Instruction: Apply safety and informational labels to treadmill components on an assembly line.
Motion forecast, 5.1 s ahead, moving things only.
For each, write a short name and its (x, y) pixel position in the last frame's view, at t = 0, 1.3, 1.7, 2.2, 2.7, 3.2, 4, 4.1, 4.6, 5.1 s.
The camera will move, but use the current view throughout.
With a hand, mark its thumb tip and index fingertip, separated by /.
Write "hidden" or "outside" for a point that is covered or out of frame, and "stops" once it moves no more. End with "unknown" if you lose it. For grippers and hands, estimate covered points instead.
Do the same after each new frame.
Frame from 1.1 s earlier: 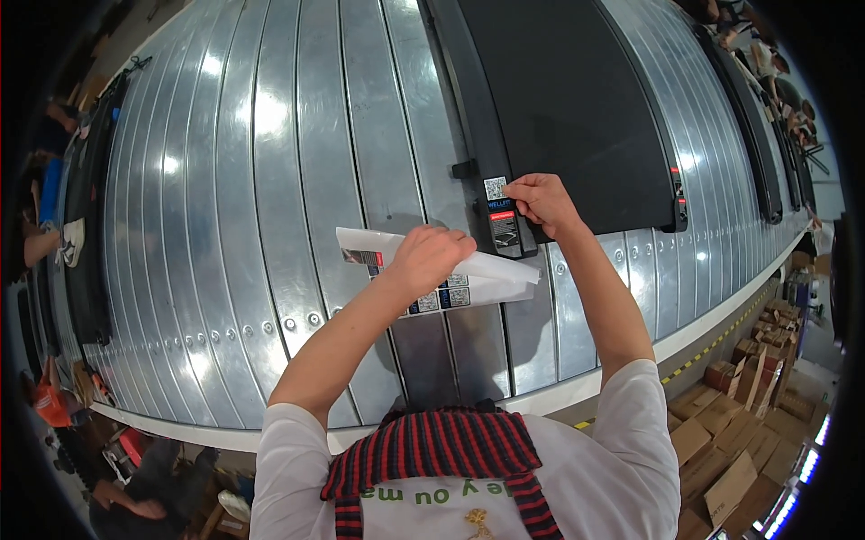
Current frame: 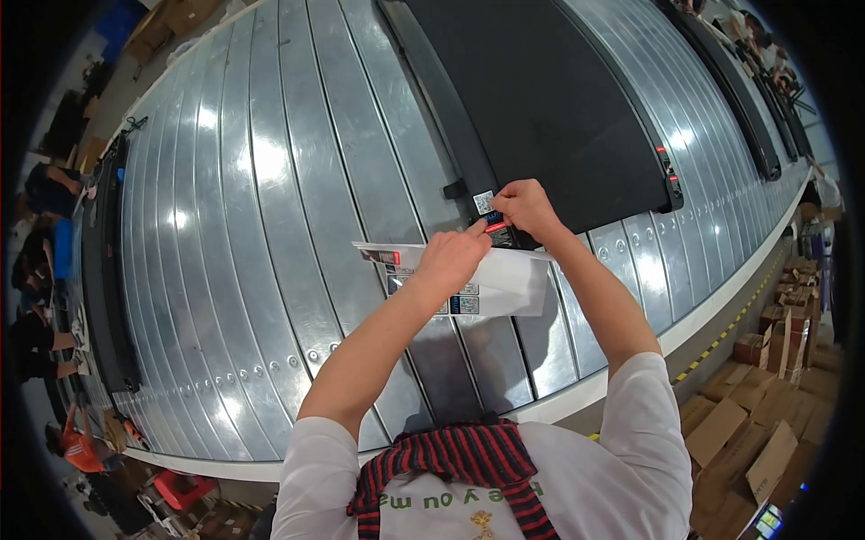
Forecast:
white label backing sheets: (473, 279) (397, 493) (255, 512) (222, 530) (225, 510) (216, 501) (217, 487) (218, 488) (201, 499) (193, 495)
blue and white QR code label: (487, 207) hidden (487, 253) stops
red and black warning label: (381, 255) hidden outside outside (254, 516) hidden hidden hidden hidden (214, 489)
left hand: (470, 251)/(472, 248) (388, 503)/(385, 492) (254, 525)/(254, 510) outside/(214, 517) (231, 520)/(229, 502) (238, 507)/(237, 496) (235, 497)/(233, 485) (236, 497)/(234, 486) (219, 509)/(221, 497) (200, 504)/(200, 491)
right hand: (494, 204)/(496, 206) (471, 232)/(467, 213) (295, 470)/(293, 474) (244, 525)/(235, 515) (238, 512)/(233, 505) (255, 507)/(252, 498) (252, 505)/(256, 500) (255, 505)/(256, 498) (241, 506)/(241, 500) (213, 490)/(213, 486)

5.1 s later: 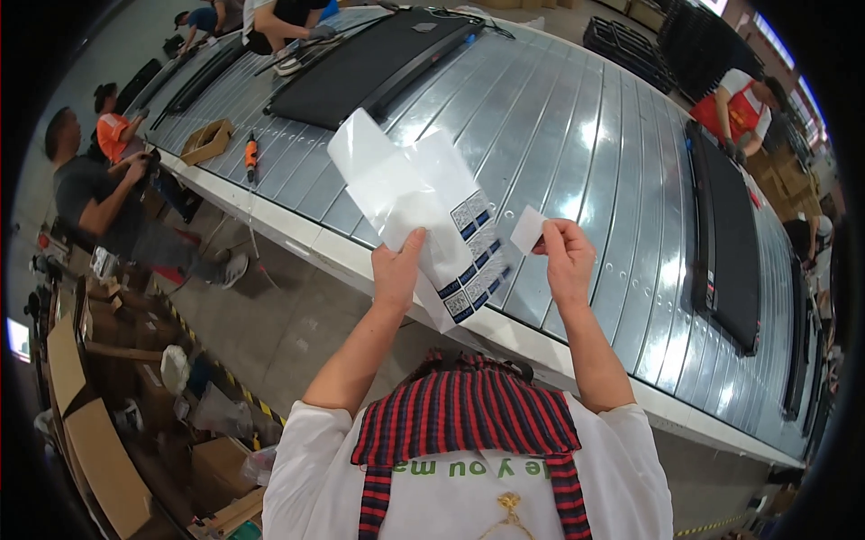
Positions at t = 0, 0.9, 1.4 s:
white label backing sheets: (419, 216) (411, 231) (370, 246)
red and black warning label: (527, 229) (496, 197) (479, 180)
left hand: (422, 229)/(422, 225) (417, 270)/(418, 270) (396, 287)/(391, 279)
right hand: (538, 227)/(530, 227) (416, 280)/(406, 272) (486, 240)/(484, 200)

